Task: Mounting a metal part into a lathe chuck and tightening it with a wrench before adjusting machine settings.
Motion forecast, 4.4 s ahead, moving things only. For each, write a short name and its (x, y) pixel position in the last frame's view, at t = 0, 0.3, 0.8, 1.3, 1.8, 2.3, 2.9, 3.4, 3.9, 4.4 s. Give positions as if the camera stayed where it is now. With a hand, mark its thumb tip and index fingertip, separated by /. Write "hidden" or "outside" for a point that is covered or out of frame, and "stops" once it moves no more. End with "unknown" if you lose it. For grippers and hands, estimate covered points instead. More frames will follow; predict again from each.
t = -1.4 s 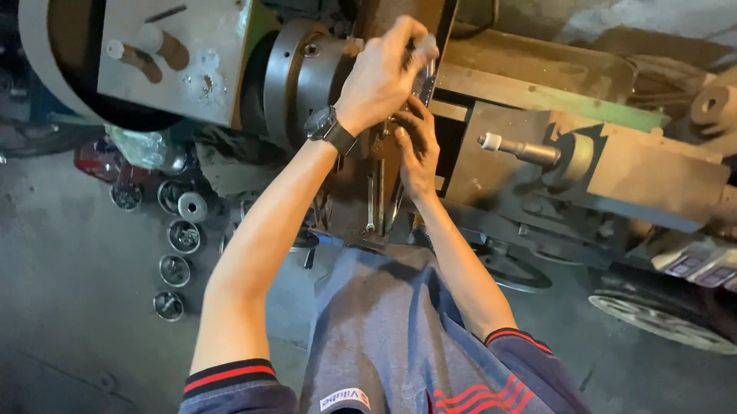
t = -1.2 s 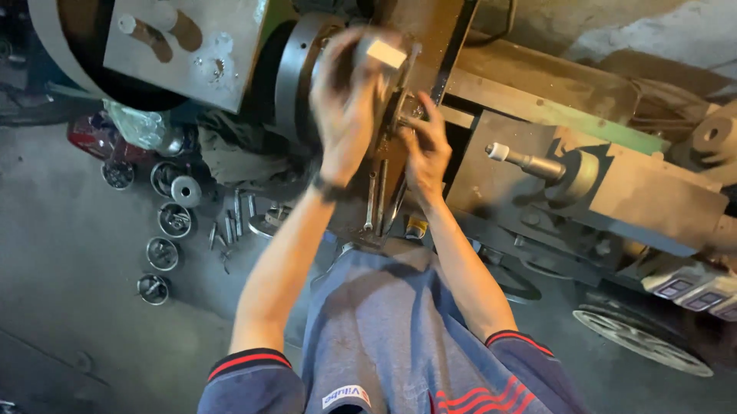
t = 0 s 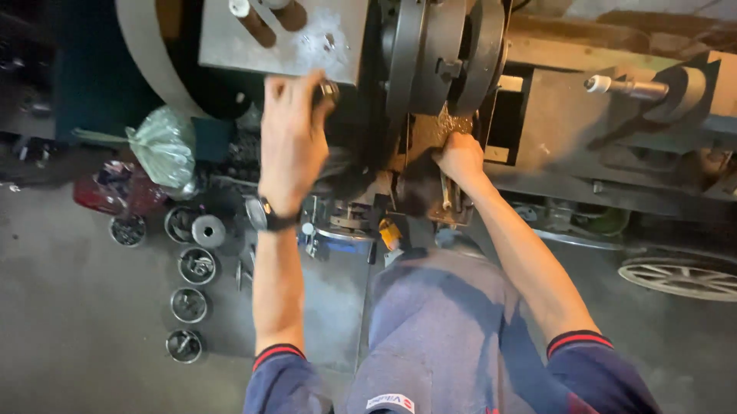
steel cylinder with bright flat end: (326, 92) (313, 40) (311, 47) stops
combination wrench: (446, 193) (458, 205) (508, 109) (505, 77) (511, 111) (526, 102) (502, 71) (516, 80) (522, 68) (472, 174)
round lathe chuck: (438, 58) (438, 58) (436, 50) (435, 46) (427, 48) (420, 54) (409, 45) (406, 49) (402, 55) (409, 46)
left hand: (326, 103)/(326, 79) (307, 52)/(310, 20) (426, 52)/(427, 18) (434, 1)/outside (417, 52)/(396, 22) (509, 68)/(505, 18) (512, 53)/(502, 38) (514, 51)/(506, 39) (513, 51)/(499, 39) (521, 49)/(509, 36)
right hand: (445, 155)/(449, 150) (458, 185)/(465, 182) (500, 126)/(490, 133) (488, 119)/(499, 89) (490, 127)/(514, 97) (517, 132)/(502, 95) (480, 114)/(499, 82) (505, 89)/(501, 51) (477, 103)/(505, 78) (513, 77)/(502, 78)

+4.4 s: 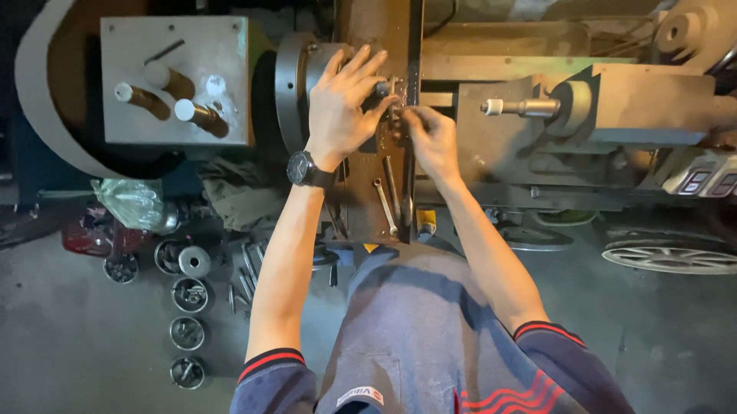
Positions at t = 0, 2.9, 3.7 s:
small round metal part: (395, 113) (591, 277) (414, 336)
left hand: (396, 93)/(384, 83) (241, 214)/(198, 197) (389, 379)/(381, 375)
right hand: (406, 113)/(399, 114) (583, 258)/(574, 238) (404, 353)/(404, 349)

